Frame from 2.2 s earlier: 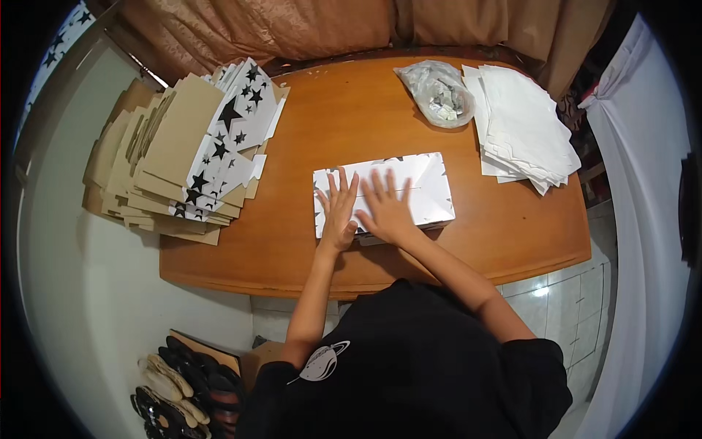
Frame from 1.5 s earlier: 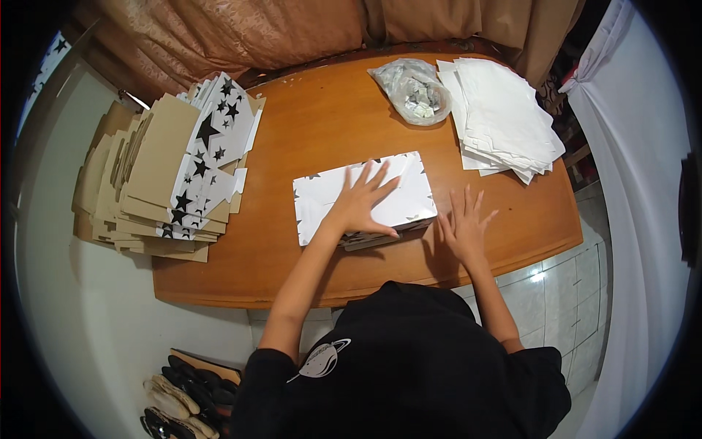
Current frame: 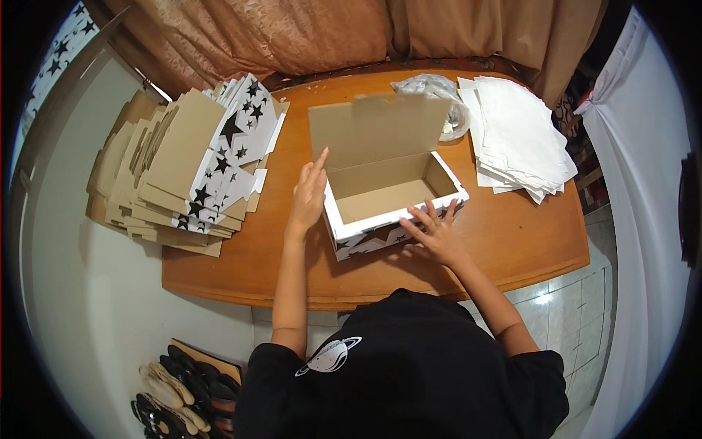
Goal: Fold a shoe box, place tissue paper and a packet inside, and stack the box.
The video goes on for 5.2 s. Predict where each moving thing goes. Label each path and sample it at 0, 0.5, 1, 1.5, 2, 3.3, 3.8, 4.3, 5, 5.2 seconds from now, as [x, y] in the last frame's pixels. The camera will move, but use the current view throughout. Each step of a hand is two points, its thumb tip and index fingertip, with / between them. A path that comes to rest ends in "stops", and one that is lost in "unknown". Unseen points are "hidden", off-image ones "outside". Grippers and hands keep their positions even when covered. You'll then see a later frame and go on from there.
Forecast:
star-patterned shoe box: [389, 198] [388, 194] [378, 188] stops
white tissue paper sheet: [520, 132] [520, 132] [520, 132] [520, 132] [517, 138] [427, 120] [367, 172] [375, 194] stops
left hand: [325, 175]/[325, 154] [349, 179]/[333, 163] [476, 186]/[481, 165] [485, 181]/[487, 162] [490, 152]/[486, 155] [387, 161]/[385, 146] [332, 225]/[331, 216] [336, 238]/[332, 231] [367, 242]/[364, 205] [365, 247]/[368, 214]
right hand: [408, 247]/[400, 222] [413, 235]/[413, 215] [500, 177]/[503, 169] [505, 170]/[506, 169] [490, 174]/[491, 171] [472, 147]/[476, 133] [422, 188]/[414, 174] [428, 232]/[419, 214] [418, 218]/[416, 191] [413, 222]/[398, 184]

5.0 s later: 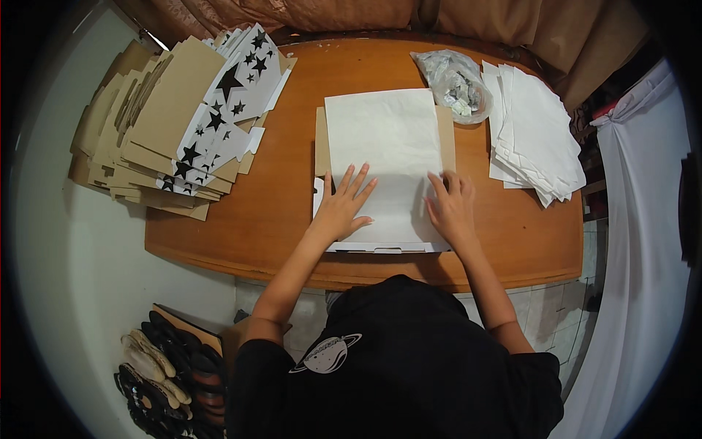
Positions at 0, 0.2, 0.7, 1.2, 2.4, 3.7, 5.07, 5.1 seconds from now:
white tissue paper sheet: [384, 170] [389, 172] [388, 177] [390, 185] stops
small packet: hidden hidden hidden hidden hidden [456, 123] [353, 218] [353, 218]
left hand: [369, 219]/[373, 180] [366, 224]/[375, 190] [365, 230]/[380, 204] [350, 245]/[383, 215] [419, 165]/[426, 151] [404, 132]/[402, 108] [339, 170]/[337, 157] [338, 170]/[338, 159]
right hand: [428, 203]/[431, 175] [421, 205]/[413, 164] [406, 213]/[399, 185] [415, 244]/[395, 203] [450, 153]/[448, 140] [464, 126]/[470, 119] [439, 164]/[438, 158] [441, 163]/[439, 158]

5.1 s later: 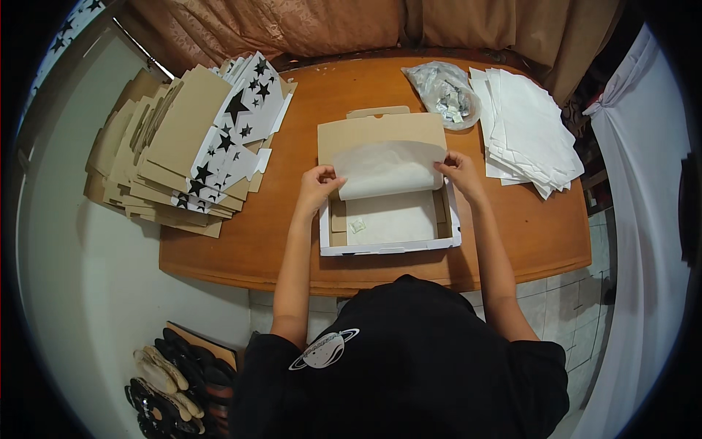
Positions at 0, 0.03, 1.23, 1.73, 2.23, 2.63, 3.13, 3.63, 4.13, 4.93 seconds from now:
star-patterned shoe box: [387, 195] [387, 195] [387, 195] [386, 200] [385, 199] [386, 206] stops
white tissue paper sheet: [389, 189] [389, 189] [389, 213] [389, 213] [389, 213] hidden hidden hidden hidden hidden
left hand: [341, 182]/[339, 170] [340, 182]/[340, 172] [337, 208]/[339, 198] unknown
right hand: [434, 167]/[433, 162] [435, 167]/[433, 162] [454, 203]/[448, 186] [431, 213]/[441, 185] [467, 176]/[464, 150] [463, 232]/[461, 201] [422, 245]/[464, 205] [423, 238]/[462, 207] [424, 239]/[458, 206] [429, 234]/[460, 207]

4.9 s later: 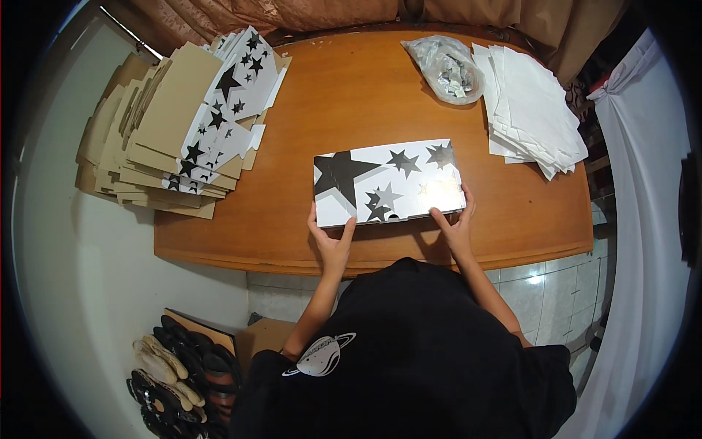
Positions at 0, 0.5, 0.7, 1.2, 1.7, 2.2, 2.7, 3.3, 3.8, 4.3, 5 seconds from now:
star-patterned shoe box: [387, 183] [387, 183] [387, 183] [388, 183] [388, 182] [391, 183] [355, 189] [335, 173] [194, 43] hidden hidden
left hand: [355, 220]/[315, 204] [354, 221]/[334, 203] [387, 231]/[386, 217] [385, 226]/[386, 218] [353, 178]/[351, 154] [355, 172]/[349, 149] [341, 209]/[332, 192] [386, 249]/[367, 219] [246, 136]/[251, 137] unknown
right hand: [432, 211]/[464, 185] [435, 211]/[457, 188] [403, 230]/[401, 213] [400, 224]/[398, 216] [370, 231]/[364, 204] [441, 148]/[448, 127] [418, 256]/[406, 230] [400, 208]/[409, 166] [292, 102]/[338, 37] unknown

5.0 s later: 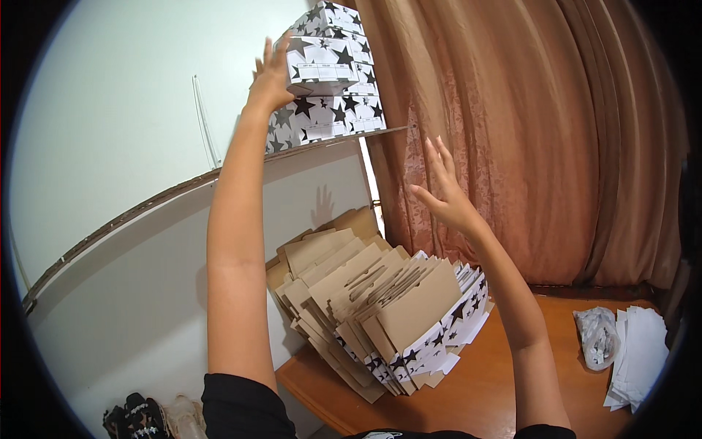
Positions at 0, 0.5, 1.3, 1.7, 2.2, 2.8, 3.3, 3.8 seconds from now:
star-patterned shoe box: [433, 313] [433, 313] [432, 310] [434, 314] [474, 349] [529, 397] [536, 415] [534, 416]
left hand: [296, 98]/[295, 35] [328, 103]/[318, 77] [423, 356]/[424, 340] [425, 348]/[424, 339] [491, 384]/[484, 372] [488, 397]/[464, 378] [485, 427]/[490, 403] [479, 424]/[485, 402]
right hand: [413, 190]/[429, 140] [380, 206]/[389, 161] [434, 362]/[438, 345] [449, 385]/[456, 371] [497, 368]/[498, 356] [580, 396]/[588, 389] [573, 425]/[593, 405] [580, 422]/[590, 401]

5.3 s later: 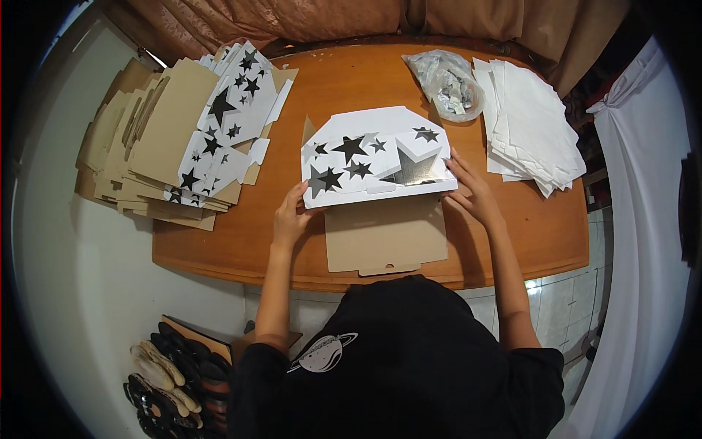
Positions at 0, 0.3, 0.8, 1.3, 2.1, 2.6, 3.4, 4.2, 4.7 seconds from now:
star-patterned shoe box: [381, 181] [385, 177] [381, 175] [381, 177] [383, 165] [378, 174] [377, 190] [377, 191] [378, 200]
left hand: [319, 208]/[308, 184] [318, 193]/[309, 177] [326, 200]/[302, 176] [322, 193]/[307, 173] [321, 192]/[311, 178] [333, 222]/[302, 209] [305, 221]/[301, 226] [350, 238]/[346, 229] [371, 270]/[367, 245]
right hand: [446, 195]/[447, 166] [449, 179]/[454, 156] [441, 187]/[448, 158] [450, 176]/[448, 158] [446, 184]/[453, 166] [435, 214]/[444, 196] [444, 218]/[455, 195] [415, 173]/[414, 151] [433, 147]/[433, 127]

